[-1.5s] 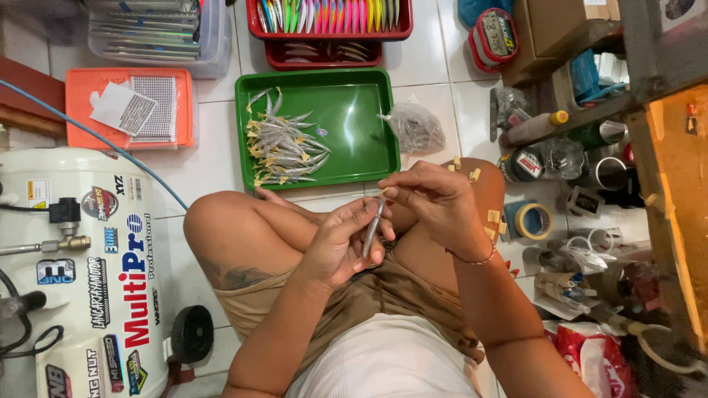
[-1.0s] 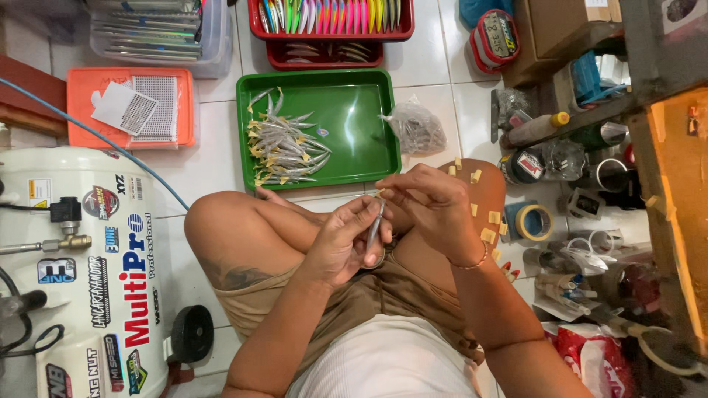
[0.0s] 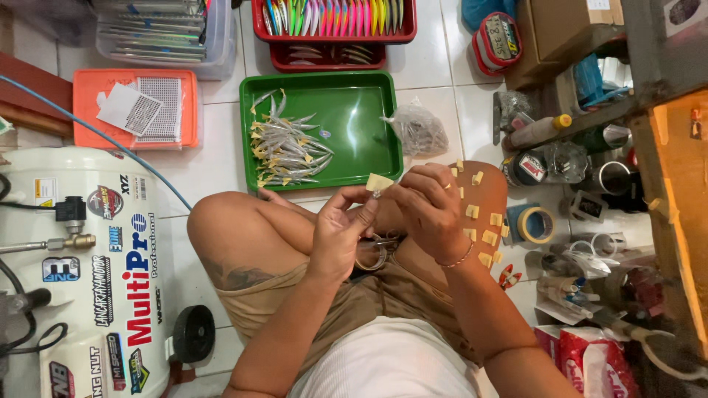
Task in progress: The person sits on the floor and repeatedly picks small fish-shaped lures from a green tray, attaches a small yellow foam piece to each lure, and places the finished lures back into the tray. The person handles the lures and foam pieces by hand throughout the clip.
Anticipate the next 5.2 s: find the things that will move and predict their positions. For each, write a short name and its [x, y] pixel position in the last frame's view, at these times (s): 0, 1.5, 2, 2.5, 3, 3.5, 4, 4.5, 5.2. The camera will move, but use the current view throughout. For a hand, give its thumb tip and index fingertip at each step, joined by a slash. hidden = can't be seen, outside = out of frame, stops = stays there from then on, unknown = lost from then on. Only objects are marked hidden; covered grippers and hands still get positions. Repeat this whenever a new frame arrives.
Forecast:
translucent fish lure: [373, 202] [366, 213] [372, 210] [366, 196] [372, 194] [365, 193] [348, 151] hidden hidden
yellow tape piece: [378, 184] [383, 192] [391, 189] [374, 177] [359, 185] hidden hidden hidden hidden
left hand: [376, 200]/[373, 190] [376, 206]/[375, 197] [382, 204]/[381, 196] [370, 192]/[369, 183] [366, 189]/[370, 193] [360, 181]/[357, 202] [331, 134]/[338, 138] [266, 137]/[271, 137] [296, 138]/[295, 135]
right hand: [395, 185]/[386, 192] [387, 206]/[401, 168] [394, 192]/[410, 186] [368, 215]/[383, 178] [388, 199]/[379, 186] [386, 195]/[376, 190] [360, 166]/[363, 161] [411, 129]/[414, 130] [414, 125]/[415, 128]

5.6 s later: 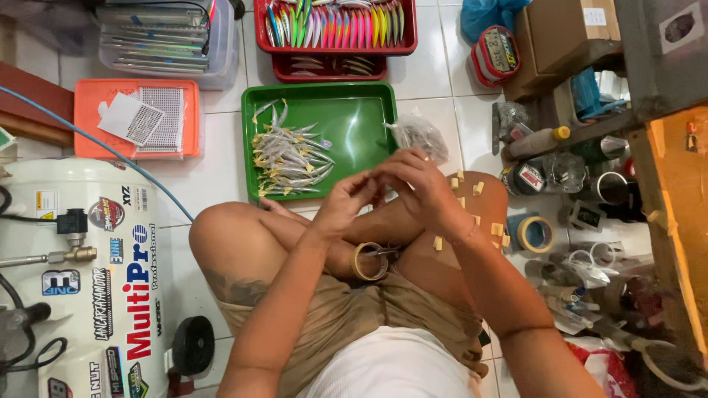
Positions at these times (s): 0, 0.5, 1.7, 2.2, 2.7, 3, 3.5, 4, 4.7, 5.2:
translucent fish lure: hidden [400, 229] [367, 196] [372, 207] [379, 215] [380, 216] [382, 219] [379, 235] [379, 235] [375, 215]
yellow tape piece: [478, 188] [478, 188] hidden [444, 206] [408, 225] [409, 215] [412, 198] [387, 203] [388, 204] [383, 196]
left hand: [378, 182]/[386, 173] [403, 228]/[410, 219] [364, 200]/[365, 185] [369, 203]/[373, 194] [376, 209]/[382, 204] [375, 209]/[381, 206] [375, 209]/[387, 207] [377, 216]/[389, 223] [378, 213]/[390, 222] [376, 216]/[373, 209]
right hand: [383, 176]/[374, 170] [395, 231]/[400, 205] [476, 185]/[493, 175] [454, 209]/[446, 187] [403, 226]/[404, 203] [401, 219]/[407, 190] [410, 195]/[414, 166] [388, 197]/[387, 190] [387, 200]/[389, 190] [403, 196]/[395, 177]

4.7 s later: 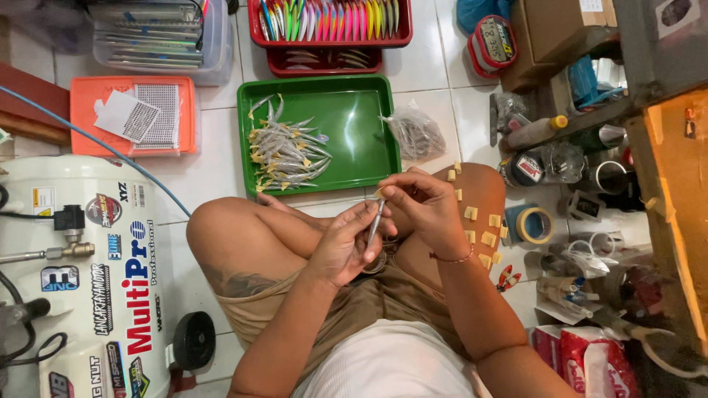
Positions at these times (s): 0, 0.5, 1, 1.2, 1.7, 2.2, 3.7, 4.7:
translucent fish lure: [374, 226] [370, 206] [372, 200] [370, 200] [365, 212] [375, 209] [371, 206] hidden
left hand: [372, 204]/[385, 212] [371, 207]/[368, 200] [372, 204]/[371, 188] [372, 204]/[367, 184] [379, 206]/[375, 198] [381, 209]/[382, 202] [378, 208]/[378, 199] [280, 149]/[272, 147]
right hand: [381, 190]/[382, 180] [397, 186]/[389, 167] [392, 188]/[382, 191] [391, 188]/[382, 192] [379, 182]/[377, 170] [392, 186]/[401, 171] [383, 189]/[397, 166] [413, 137]/[418, 137]

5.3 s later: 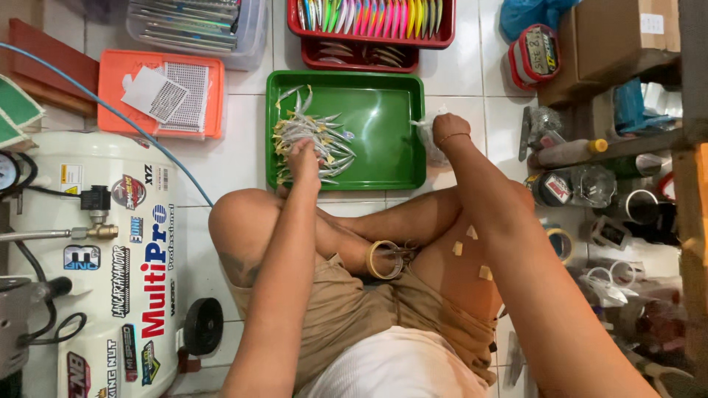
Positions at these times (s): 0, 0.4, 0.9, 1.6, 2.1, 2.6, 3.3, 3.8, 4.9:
translucent fish lure: hidden hidden [395, 221] [405, 234] [414, 227] [409, 242] [403, 252] [402, 250] [401, 223]
yellow tape piece: [522, 248] [522, 248] [522, 248] [520, 254] [469, 265] [460, 244] [432, 235] [428, 234] [418, 212]
left hand: [311, 142]/[307, 140] [386, 170]/[398, 175] [388, 209]/[403, 223] [393, 224]/[410, 236] [405, 232]/[412, 227] [408, 228]/[420, 229] [405, 227]/[417, 239] [406, 229]/[416, 238] [401, 223]/[401, 216]
right hand: [439, 130]/[442, 132] [417, 176]/[409, 171] [510, 227]/[536, 220] [524, 256]/[515, 241] [470, 253]/[467, 248] [450, 227]/[450, 221] [425, 216]/[423, 210] [419, 218]/[419, 211] [438, 209]/[434, 175]

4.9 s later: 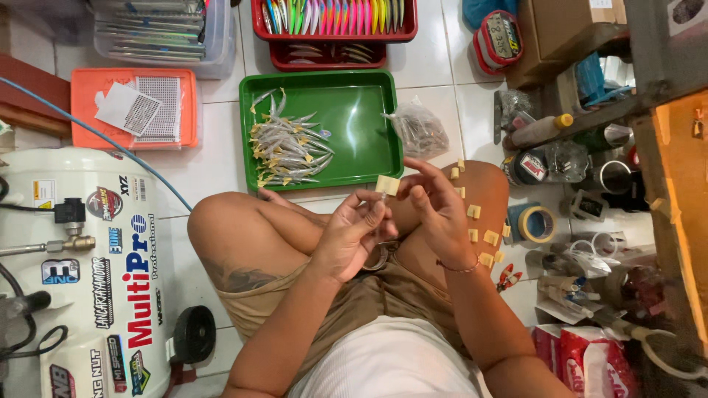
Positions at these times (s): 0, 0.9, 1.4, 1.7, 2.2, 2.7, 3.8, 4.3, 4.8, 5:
translucent fish lure: [381, 206] [380, 203] [380, 202] [385, 206] [372, 208] [372, 208] [377, 206] [363, 231] [282, 136] hidden
left hand: [381, 205]/[380, 199] [384, 208]/[380, 199] [384, 206]/[382, 197] [390, 209]/[389, 202] [382, 201]/[381, 192] [380, 206]/[381, 194] [378, 206]/[381, 201] [367, 209]/[370, 216] [281, 132]/[281, 126] [282, 148]/[284, 146]
right hand: [413, 186]/[407, 155] [402, 189]/[395, 192] [407, 184]/[412, 166] [398, 190]/[408, 163] [380, 197]/[403, 162] [391, 194]/[415, 184] [386, 193]/[399, 161] [377, 203]/[386, 188] [405, 116]/[401, 114] [405, 130]/[409, 130]

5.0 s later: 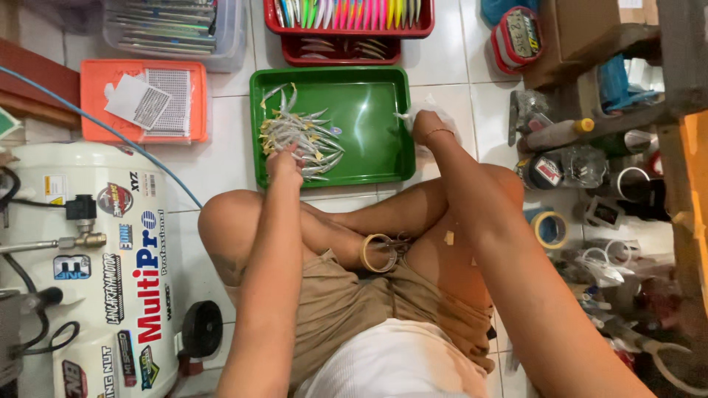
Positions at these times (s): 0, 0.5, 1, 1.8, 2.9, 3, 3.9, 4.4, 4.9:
translucent fish lure: hidden hidden hidden [404, 237] [354, 212] [351, 205] [379, 207] [385, 216] [391, 234]
yellow tape piece: [481, 178] [481, 178] [481, 178] [481, 178] [481, 178] [480, 172] [440, 167] [426, 186] [410, 208]
left hand: [291, 146]/[293, 144] [295, 146]/[292, 143] [322, 136]/[326, 135] [406, 229]/[408, 223] [365, 203]/[376, 203] [353, 198]/[367, 202] [374, 206]/[383, 195] [382, 213]/[389, 203] [386, 216]/[400, 224]
right hand: [418, 131]/[422, 131] [425, 130]/[428, 133] [441, 127]/[439, 129] [398, 234]/[403, 224] [445, 191]/[446, 184] [481, 169]/[486, 162] [448, 175]/[447, 147] [403, 213]/[404, 202] [412, 207]/[413, 190]

